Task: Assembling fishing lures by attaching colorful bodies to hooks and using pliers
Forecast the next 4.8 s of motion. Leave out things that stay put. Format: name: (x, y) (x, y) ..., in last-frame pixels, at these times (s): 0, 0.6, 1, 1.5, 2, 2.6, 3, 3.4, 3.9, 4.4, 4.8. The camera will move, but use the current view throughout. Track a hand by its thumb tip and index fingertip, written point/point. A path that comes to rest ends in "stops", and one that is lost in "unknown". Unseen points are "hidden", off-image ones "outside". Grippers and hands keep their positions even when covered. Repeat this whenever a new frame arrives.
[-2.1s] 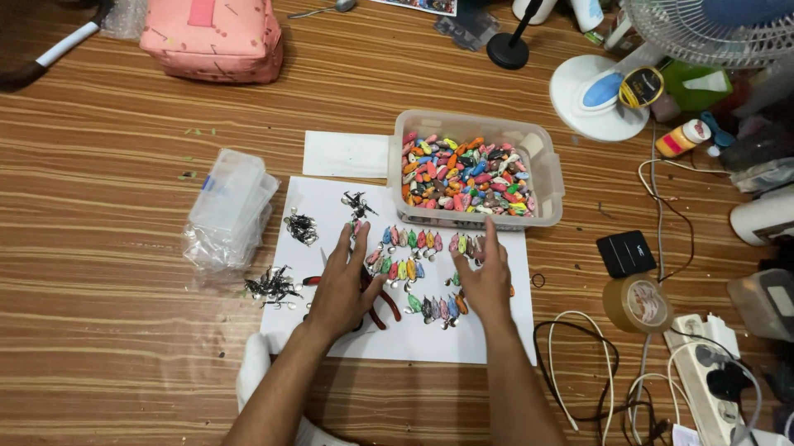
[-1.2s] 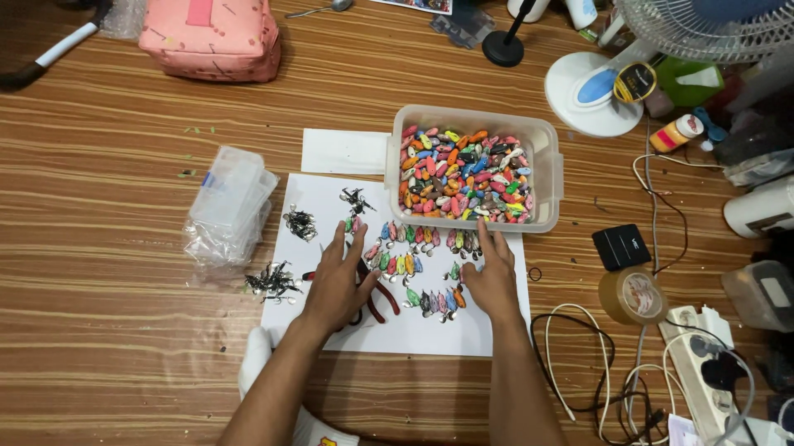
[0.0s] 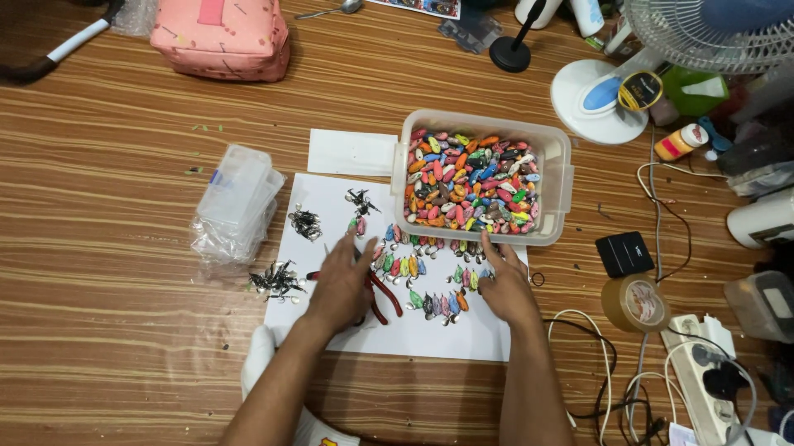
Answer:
left hand: (367, 287)/(377, 235) (408, 281)/(422, 236) (408, 280)/(418, 233) (408, 280)/(416, 227) (406, 281)/(415, 229) (405, 277)/(411, 226) (399, 274)/(405, 225) (396, 270)/(405, 227) (407, 270)/(411, 230) (408, 278)/(418, 230) (405, 277)/(417, 231)
right hand: (485, 283)/(482, 235) (483, 282)/(482, 235) (483, 282)/(481, 237) (482, 279)/(481, 235) (480, 280)/(478, 236) (479, 279)/(478, 237) (479, 281)/(476, 238) (480, 284)/(476, 241) (477, 283)/(474, 241) (478, 273)/(478, 239) (448, 236)/(437, 213)

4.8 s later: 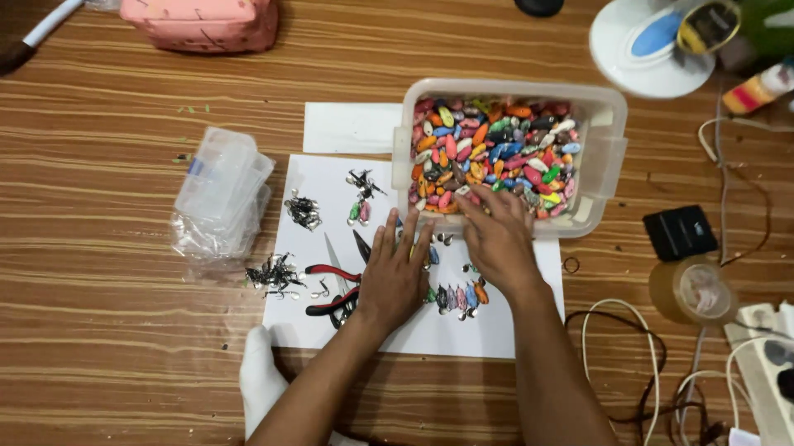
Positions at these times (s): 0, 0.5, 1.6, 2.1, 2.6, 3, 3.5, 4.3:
right hand: (468, 225)/(455, 198) (524, 213)/(534, 185) (467, 202)/(459, 182) (510, 198)/(521, 180) (507, 202)/(524, 177) (530, 193)/(559, 169) (508, 189)/(512, 176) (531, 193)/(527, 182)

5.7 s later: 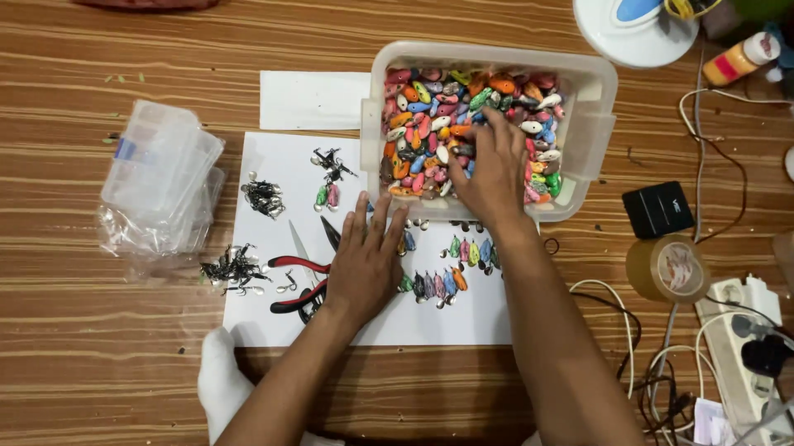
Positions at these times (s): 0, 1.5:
right hand: (453, 162)/(468, 138) (483, 124)/(479, 103)

